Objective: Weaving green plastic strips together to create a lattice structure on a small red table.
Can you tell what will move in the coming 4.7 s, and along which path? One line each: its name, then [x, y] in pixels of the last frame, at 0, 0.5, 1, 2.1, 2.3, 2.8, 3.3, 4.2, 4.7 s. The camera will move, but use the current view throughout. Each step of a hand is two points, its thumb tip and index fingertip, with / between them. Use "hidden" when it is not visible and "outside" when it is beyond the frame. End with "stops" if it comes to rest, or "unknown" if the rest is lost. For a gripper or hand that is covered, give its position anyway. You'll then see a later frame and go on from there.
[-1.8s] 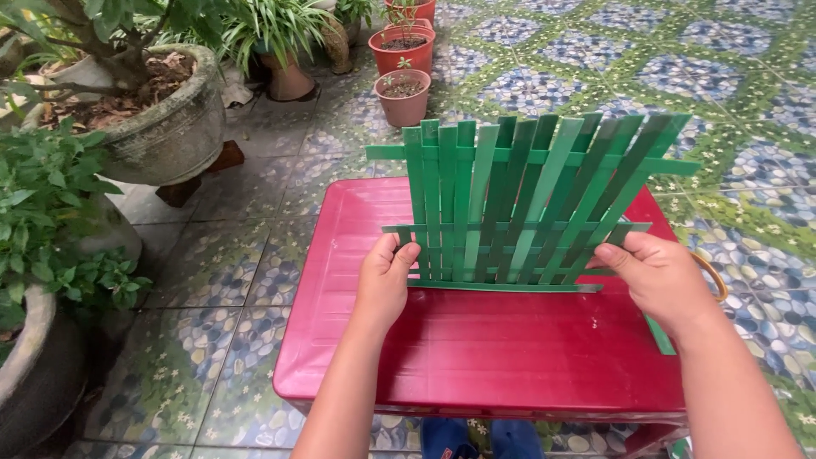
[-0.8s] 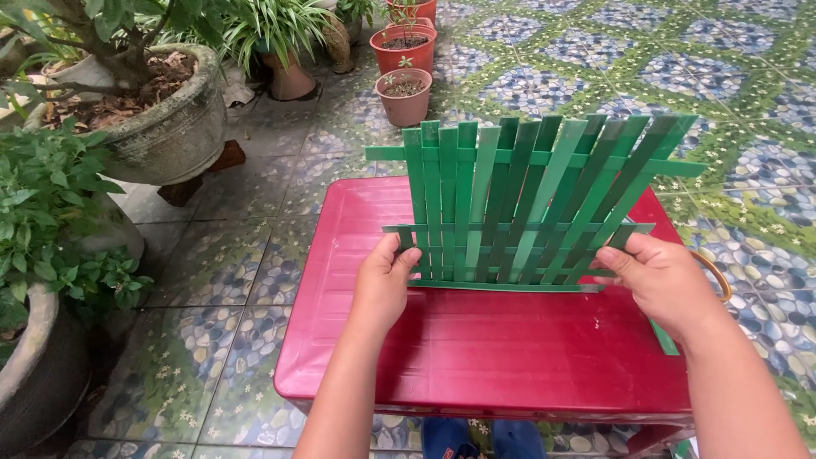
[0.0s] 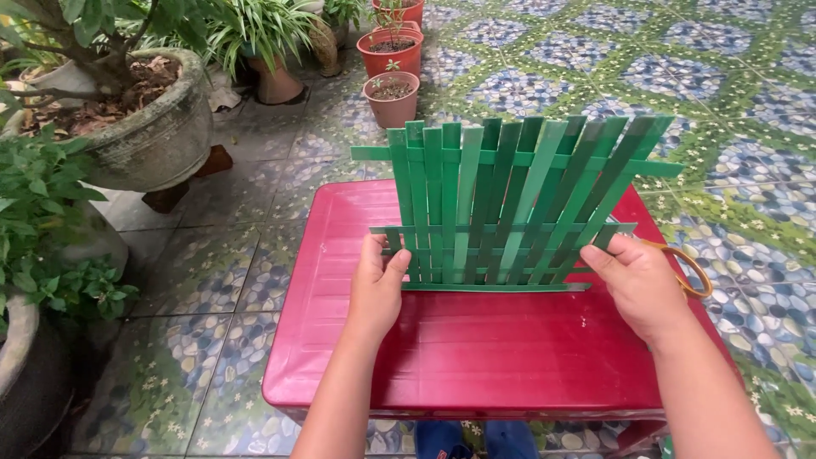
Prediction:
woven green plastic lattice: [497, 212] [495, 217] [494, 218] [494, 220] [495, 221] [496, 239] [491, 247] stops
left hand: [405, 254]/[398, 244] [403, 255]/[403, 260] [399, 255]/[400, 263] [391, 258]/[397, 264] [393, 257]/[398, 263] [372, 242]/[371, 222] [387, 224]/[387, 244] [360, 227]/[366, 235] [362, 235]/[365, 241]
right hand: [586, 249]/[572, 252] [579, 254]/[570, 240] [577, 258]/[569, 242] [582, 258]/[571, 233] [578, 259]/[567, 235] [644, 230]/[631, 210] [659, 222]/[635, 205] [637, 205]/[621, 203] [633, 216]/[619, 210]

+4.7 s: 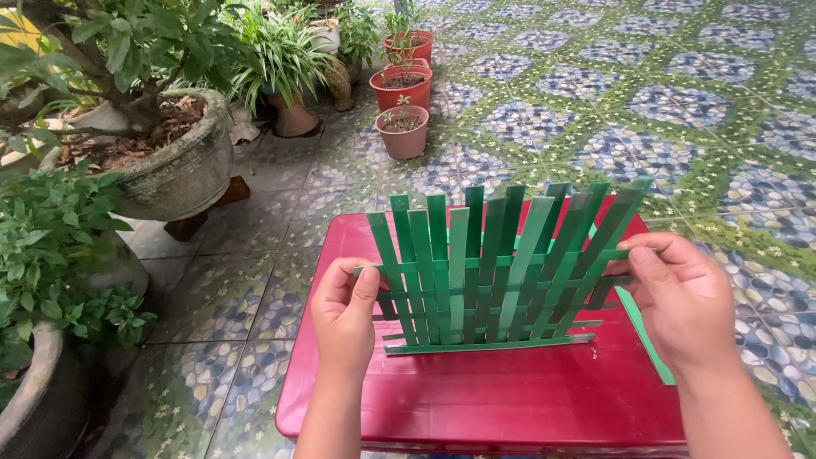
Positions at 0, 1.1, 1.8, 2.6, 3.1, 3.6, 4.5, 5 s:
woven green plastic lattice: [497, 275] [394, 342] [417, 344] [417, 344] [417, 344] [417, 344] [417, 349] [420, 352]
single green plastic strip: [641, 330] [641, 330] [641, 330] [641, 330] [592, 286] [599, 294] [570, 293] [592, 304]
left hand: [373, 270]/[376, 276] [404, 403]/[403, 394] [482, 368]/[475, 351] [436, 303]/[446, 309] [436, 307]/[446, 315] [445, 318]/[453, 323] [317, 408]/[302, 377] [316, 447]/[304, 402]
right hand: [637, 251]/[623, 246] [615, 269]/[606, 249] [607, 274]/[597, 258] [590, 277]/[601, 258] [618, 307]/[627, 291] [627, 305]/[637, 316] [554, 298]/[555, 316] [561, 298]/[565, 317]

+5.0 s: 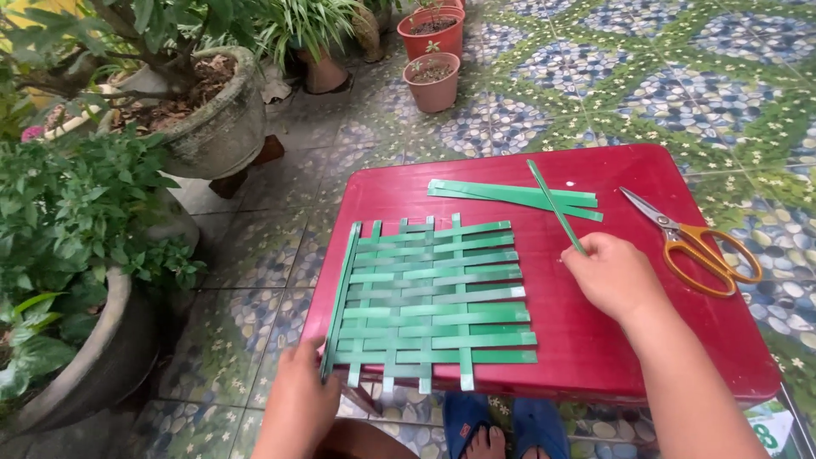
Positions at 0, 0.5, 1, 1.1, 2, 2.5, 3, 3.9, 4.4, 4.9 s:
woven green plastic lattice: [431, 301] [427, 328] [423, 361] [423, 361] [423, 357] stops
single green plastic strip: [581, 252] [575, 257] [558, 273] [558, 273] [556, 274] [546, 280] [530, 285] stops
right hand: [568, 250]/[571, 269] [562, 260]/[560, 266] [550, 273]/[549, 280] [549, 273]/[546, 280] [544, 277]/[536, 283] [527, 272]/[520, 279] [515, 284]/[507, 287] [514, 279]/[505, 268] [511, 276]/[496, 253] [507, 280]/[495, 258]

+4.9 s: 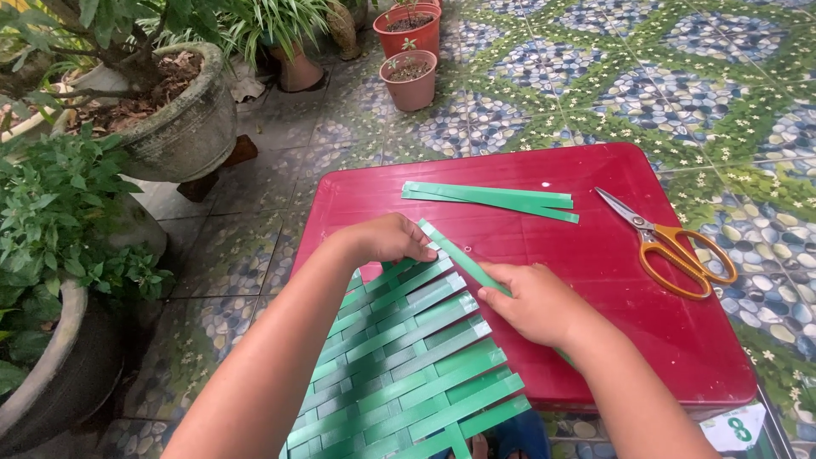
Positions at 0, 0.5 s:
single green plastic strip: [505, 293] [507, 310]
left hand: [433, 253]/[429, 254] [423, 264]/[419, 241]

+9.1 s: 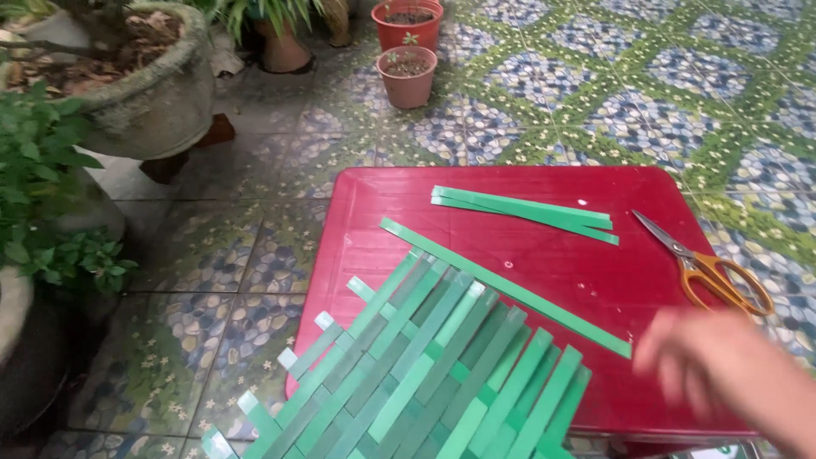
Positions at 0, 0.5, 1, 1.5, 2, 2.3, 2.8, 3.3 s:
woven green plastic lattice: hidden [377, 381] [471, 378] [532, 373] [549, 396] [555, 341] [513, 315] [546, 308]
single green plastic strip: [504, 286] [473, 283] [440, 280] [405, 277] [442, 294] [411, 266] [399, 275] [406, 269]
right hand: [660, 321]/[640, 372] [506, 433]/[481, 422] [575, 354]/[569, 363] [680, 256]/[613, 286] [611, 341]/[600, 329] [568, 235]/[554, 233] [575, 192]/[597, 167] [657, 315]/[637, 305]

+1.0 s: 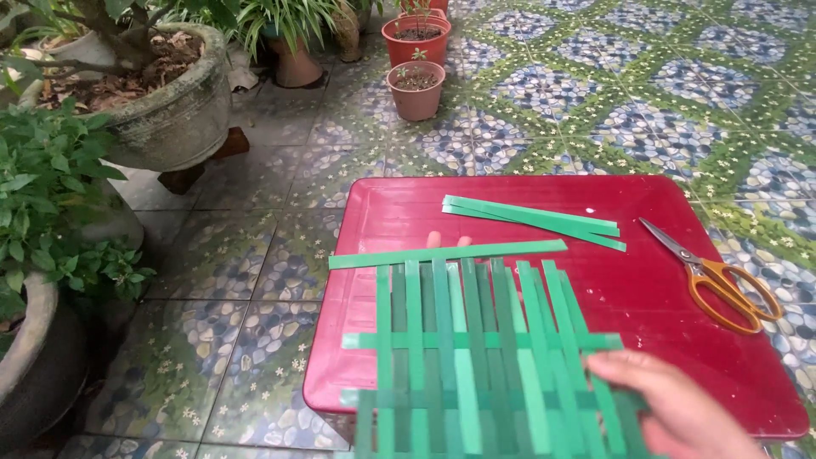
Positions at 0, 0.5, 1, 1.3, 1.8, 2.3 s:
woven green plastic lattice: [485, 382] [546, 375] [563, 399] [568, 345] [526, 319] [559, 312]
single green plastic strip: [455, 285] [421, 282] [457, 299] [426, 271] [414, 280] [422, 274]
right hand: [588, 358]/[582, 368] [690, 262]/[624, 291] [623, 346]/[612, 335] [578, 242]/[564, 240] [584, 201]/[606, 176] [668, 320]/[648, 311]

